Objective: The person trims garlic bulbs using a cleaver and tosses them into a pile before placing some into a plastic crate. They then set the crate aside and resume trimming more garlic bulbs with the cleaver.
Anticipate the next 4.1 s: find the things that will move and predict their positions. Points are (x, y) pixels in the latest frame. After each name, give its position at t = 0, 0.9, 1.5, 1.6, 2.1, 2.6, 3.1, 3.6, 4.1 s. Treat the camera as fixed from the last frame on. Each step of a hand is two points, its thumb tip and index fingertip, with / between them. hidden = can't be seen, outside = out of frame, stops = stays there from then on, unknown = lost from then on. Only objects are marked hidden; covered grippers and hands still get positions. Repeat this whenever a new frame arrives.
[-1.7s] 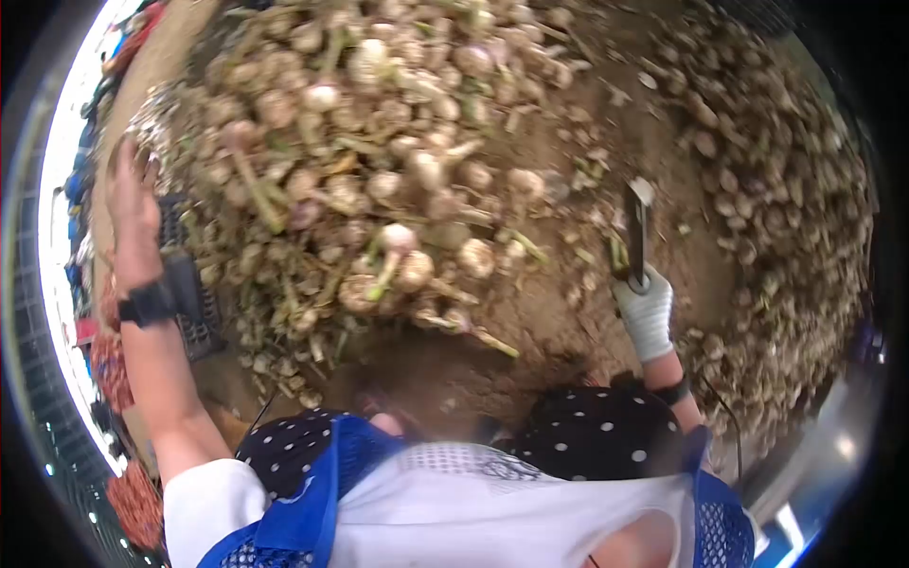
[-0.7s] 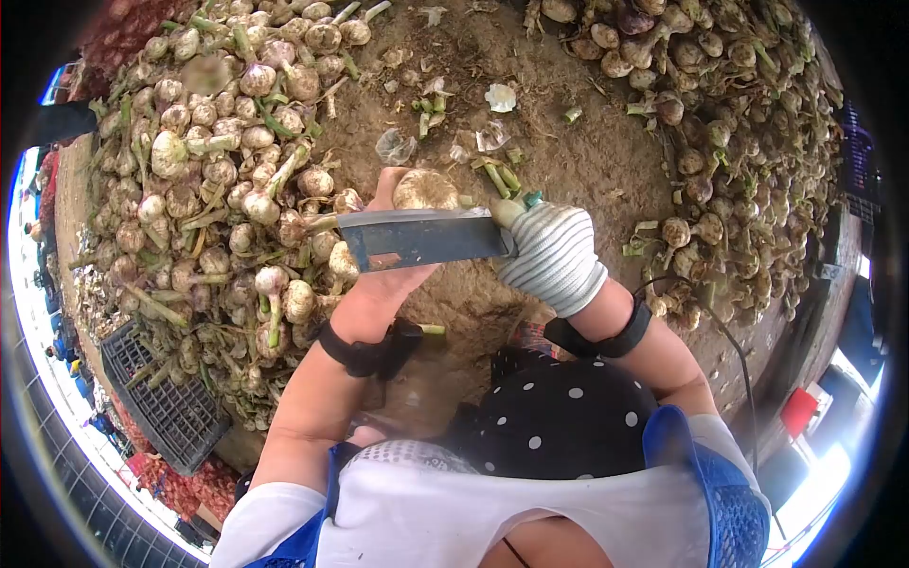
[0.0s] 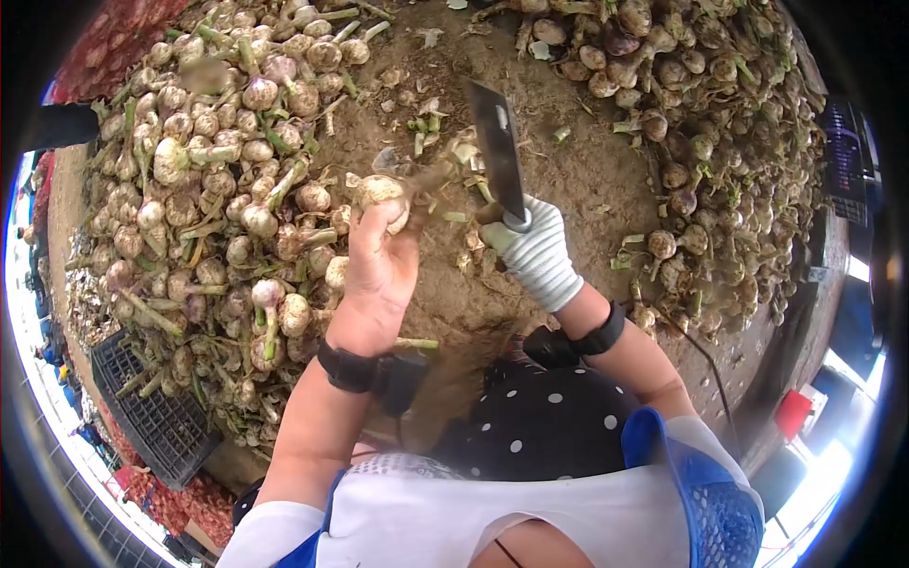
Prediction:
steel cleaver: (497, 149) (528, 182) (417, 259) (406, 265) (536, 174) (477, 225) (546, 188) (438, 249) (504, 211)
garlic bulb: hidden (345, 217) (400, 219) (403, 224) (359, 205) (358, 189) hidden hidden hidden
garlic bulb: hidden (370, 241) hidden hidden hidden hidden hidden (399, 215) (401, 249)
left hand: (388, 201)/(386, 182) (356, 233)/(343, 195) (427, 259)/(406, 198) (430, 253)/(410, 209) (397, 230)/(346, 177) (369, 176)/(391, 150) (375, 242)/(410, 254) (423, 251)/(412, 209) (442, 266)/(397, 216)
right hand: (488, 229)/(483, 218) (524, 242)/(527, 230) (494, 255)/(494, 250) (485, 259)/(486, 254) (533, 229)/(536, 222) (481, 270)/(480, 261) (535, 245)/(533, 236) (510, 253)/(509, 246) (542, 243)/(549, 234)

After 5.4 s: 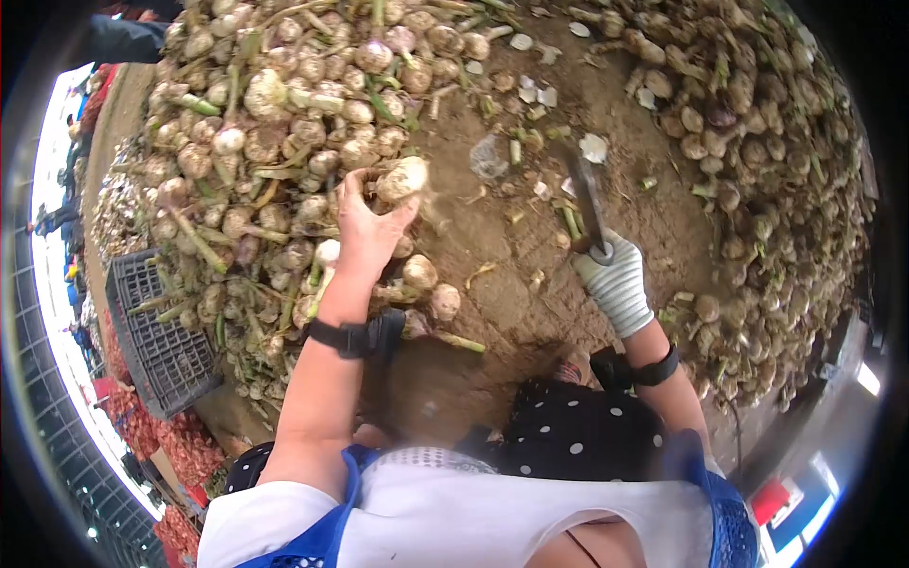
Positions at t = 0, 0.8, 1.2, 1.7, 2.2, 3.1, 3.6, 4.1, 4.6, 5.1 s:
steel cleaver: (585, 199) (492, 271) (628, 201) (552, 235) (595, 228) (493, 277) (597, 198) (537, 243) (559, 233) (504, 269)
garlic bulb: (402, 179) (498, 236) (464, 189) (686, 202) hidden hidden hidden hidden hidden hidden
garlic bulb: hidden (462, 170) (462, 170) (462, 170) (453, 169) (500, 244) (478, 215) (728, 287) hidden hidden
garlic bulb: (397, 240) (397, 240) (397, 240) (397, 240) (397, 240) (397, 240) (397, 240) (397, 240) (418, 230) (497, 230)
left hand: (408, 199)/(373, 173) (525, 286)/(496, 231) (492, 202)/(472, 167) (672, 240)/(677, 189) (465, 185)/(443, 156) (517, 286)/(514, 248) (490, 218)/(483, 189) (597, 291)/(597, 236) (405, 253)/(407, 212) (515, 271)/(503, 209)
right hand: (579, 257)/(576, 246) (558, 272)/(566, 264) (589, 262)/(587, 254) (544, 299)/(544, 290) (600, 265)/(598, 255) (566, 273)/(571, 269) (573, 268)/(568, 263) (548, 314)/(546, 309) (567, 275)/(565, 262) (574, 278)/(578, 271)

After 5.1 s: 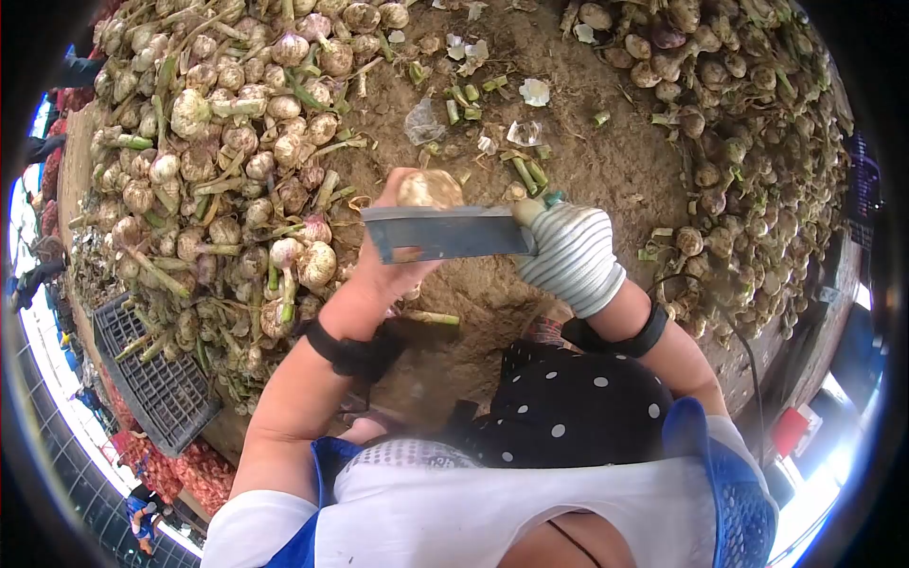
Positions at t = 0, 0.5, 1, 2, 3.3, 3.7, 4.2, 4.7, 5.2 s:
steel cleaver: (447, 233) (554, 170) (540, 130) (536, 159) (578, 170) (530, 189) (560, 207) (602, 176) (471, 226)
garlic bulb: (315, 264) (315, 264) (315, 264) (391, 231) (441, 216) (447, 222) (422, 151) hidden hidden
left hand: (458, 233)/(434, 170) (481, 254)/(428, 168) (419, 164)/(420, 157) (406, 253)/(379, 219) (491, 263)/(433, 185) (452, 221)/(449, 182) (449, 155)/(453, 133) (408, 152)/(440, 115) (477, 224)/(452, 160)
right hand: (527, 229)/(530, 220) (584, 217)/(585, 205) (533, 208)/(527, 199) (538, 227)/(538, 218) (610, 217)/(614, 203) (556, 248)/(548, 242) (584, 250)/(584, 246) (589, 236)/(592, 228) (550, 226)/(548, 216)

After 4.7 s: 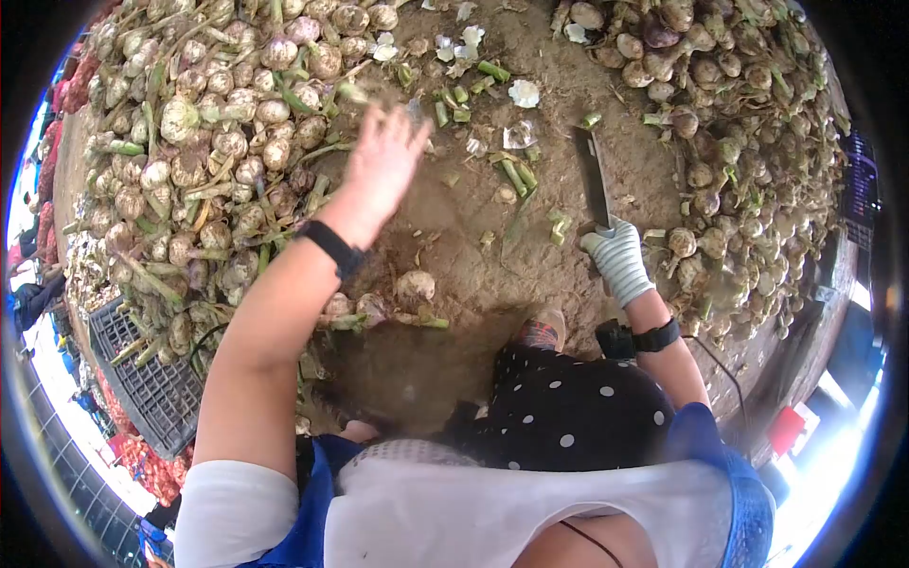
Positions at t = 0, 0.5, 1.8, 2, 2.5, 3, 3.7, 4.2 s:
steel cleaver: (592, 177) (457, 230) (510, 216) (534, 228) (520, 178) (485, 241) (458, 217) (413, 255)
garlic bulb: hidden (448, 187) (429, 225) (387, 218) hidden hidden hidden hidden
garlic bulb: (415, 288) (415, 288) (415, 288) (415, 288) (419, 297) hidden hidden (399, 206)
left hand: (396, 156)/(427, 118) (463, 229)/(437, 164) (442, 258)/(456, 224) (419, 210)/(407, 184) (424, 306)/(407, 274) (442, 262)/(402, 190) (427, 209)/(414, 169) (438, 234)/(397, 176)
right hand: (579, 238)/(583, 230) (537, 229)/(535, 219) (533, 250)/(529, 237) (566, 257)/(561, 250) (549, 229)/(547, 226) (532, 254)/(519, 229) (493, 238)/(495, 219) (496, 243)/(497, 237)

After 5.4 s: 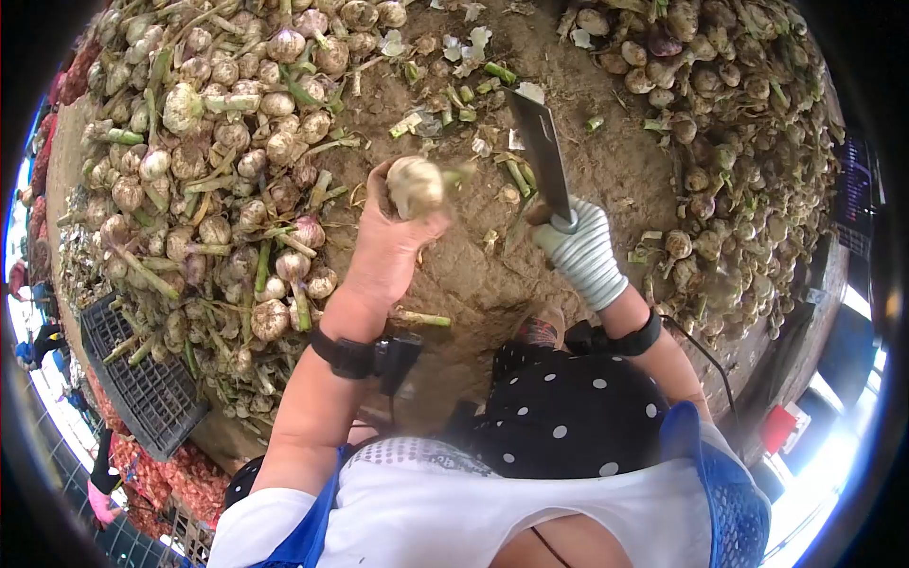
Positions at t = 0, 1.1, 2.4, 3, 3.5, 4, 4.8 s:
steel cleaver: (541, 153) (542, 165) (512, 139) (555, 163) (438, 218) (553, 171) (583, 191)
garlic bulb: hidden (411, 260) (407, 182) hidden hidden hidden hidden
garlic bulb: hidden hidden hidden (277, 139) (413, 180) (432, 198) (786, 185)
left hand: (446, 209)/(402, 157) (383, 293)/(405, 280) (412, 192)/(417, 166) (282, 174)/(269, 133) (450, 219)/(422, 167) (484, 221)/(434, 177) (627, 142)/(624, 38)
right hand: (538, 227)/(532, 217) (543, 230)/(541, 224) (515, 219)/(509, 213) (545, 224)/(543, 216) (520, 215)/(523, 214) (575, 216)/(575, 210) (558, 238)/(559, 232)

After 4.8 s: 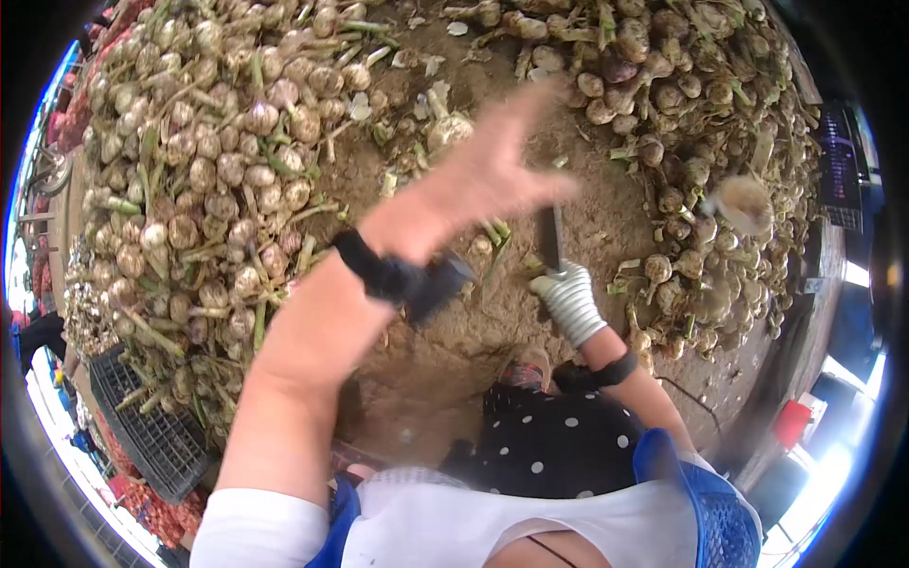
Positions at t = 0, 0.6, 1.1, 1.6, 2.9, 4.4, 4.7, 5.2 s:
steel cleaver: (550, 234) (541, 191) (439, 269) (491, 234) (479, 280) (553, 187) (549, 191) (569, 188)
large garlic bulb: (450, 135) (452, 145) (393, 232) (413, 321) (364, 226) hidden hidden hidden
left hand: (567, 193)/(557, 84) (462, 176)/(440, 120) (431, 276)/(393, 206) (448, 346)/(405, 272) (345, 238)/(403, 191) (340, 92)/(336, 51) (331, 174)/(339, 140) (369, 82)/(345, 43)
right hand: (530, 283)/(531, 277) (540, 245)/(540, 239) (510, 276)/(511, 270) (530, 264)/(534, 256) (478, 321)/(477, 319) (526, 244)/(528, 236) (521, 248)/(525, 241) (541, 244)/(545, 236)

